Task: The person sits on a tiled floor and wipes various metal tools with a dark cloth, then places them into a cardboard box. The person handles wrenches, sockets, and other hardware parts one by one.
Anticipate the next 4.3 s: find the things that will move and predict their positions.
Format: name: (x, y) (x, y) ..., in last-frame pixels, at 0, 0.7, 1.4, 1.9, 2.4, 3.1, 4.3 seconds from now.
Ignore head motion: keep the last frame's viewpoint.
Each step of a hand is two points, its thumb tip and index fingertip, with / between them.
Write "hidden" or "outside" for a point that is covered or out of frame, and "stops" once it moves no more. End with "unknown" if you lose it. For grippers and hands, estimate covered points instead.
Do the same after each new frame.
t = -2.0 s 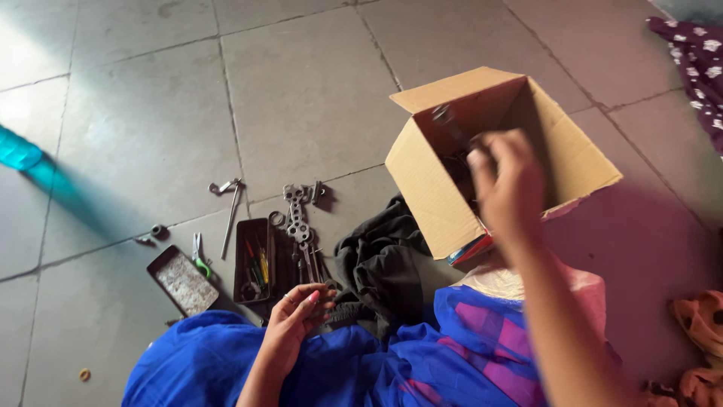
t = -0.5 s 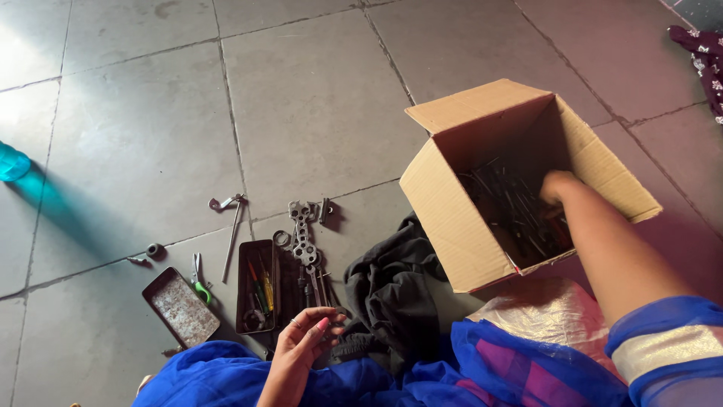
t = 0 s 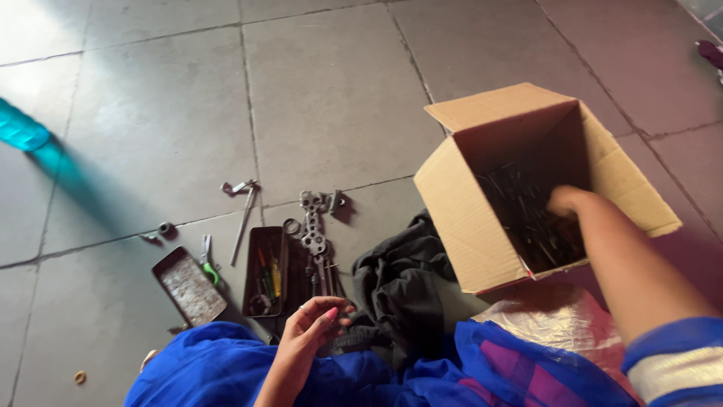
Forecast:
dark cloth: (401, 288) (401, 288) (413, 303) (393, 307) stops
thick T-shaped metal tool: hidden hidden (312, 337) (312, 337) (327, 329) (369, 335) (295, 285)
left hand: (331, 311)/(343, 303) (313, 309)/(320, 296) (263, 312)/(269, 291) (181, 306)/(187, 283) (258, 333)/(261, 321) (329, 332)/(344, 338) (206, 303)/(217, 290)
right hand: (542, 209)/(545, 209) (423, 288)/(407, 271) (428, 307)/(411, 306) (364, 342)/(341, 322) (322, 352)/(304, 334) (358, 355)/(361, 346) (290, 310)/(302, 297)

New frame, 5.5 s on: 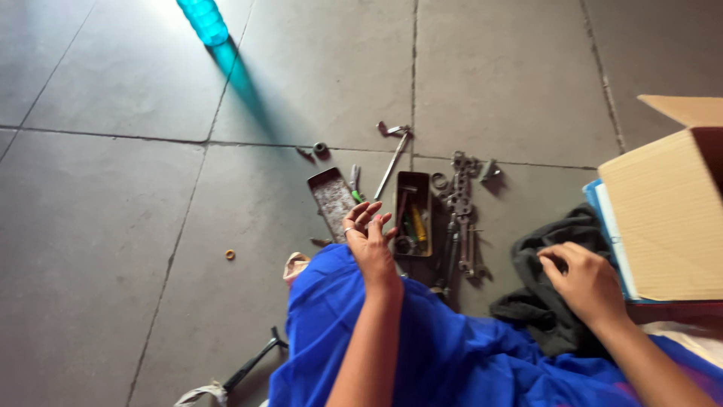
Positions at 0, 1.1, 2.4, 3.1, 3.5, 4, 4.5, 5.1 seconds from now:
dark cloth: (548, 283) (584, 278) (560, 263) stops
thin T-handle key: (472, 243) (480, 238) (555, 271) (488, 266) (442, 235) (413, 211) hidden hidden
dark open-ended wrench: (479, 258) (479, 258) (479, 258) (479, 258) (479, 258) (479, 258) (479, 258) (485, 244)
left hand: (375, 213)/(366, 203) (475, 253)/(468, 252) (544, 289)/(538, 282) (496, 266)/(483, 264) (421, 222)/(417, 221) (367, 208)/(370, 204) (364, 206)/(366, 202) (379, 205)/(381, 201)
right hand: (543, 261)/(545, 256) (542, 263)/(549, 261) (572, 262)/(562, 259) (503, 292)/(493, 284) (443, 259)/(445, 261) (414, 232)/(422, 232) (459, 194)/(459, 191) (483, 270)/(498, 267)

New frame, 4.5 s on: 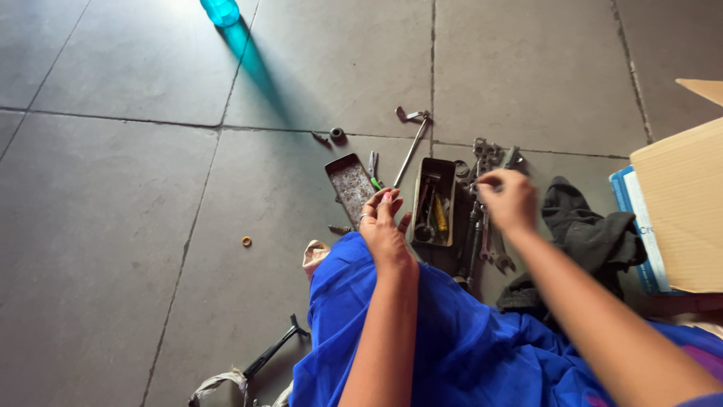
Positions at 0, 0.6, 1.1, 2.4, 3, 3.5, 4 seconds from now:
dark cloth: (582, 243) (582, 243) (582, 243) (578, 249) (568, 250) (577, 251) (563, 261)
dark open-ended wrench: (499, 245) (506, 233) (535, 231) hidden hidden hidden hidden
small silver wrench: (486, 235) (486, 235) (488, 238) (490, 263) (494, 260) (494, 251) (497, 235)
left hand: (385, 196)/(386, 191) (400, 194)/(403, 190) (445, 210)/(443, 210) (499, 268)/(507, 266) (498, 260)/(503, 268) (498, 252)/(496, 256) (495, 248)/(497, 246)
right hand: (481, 182)/(480, 179) (504, 259)/(519, 256) (479, 250)/(494, 249) (552, 277)/(542, 250) (546, 281)/(524, 250) (554, 281)/(537, 252) (610, 260)/(610, 231)

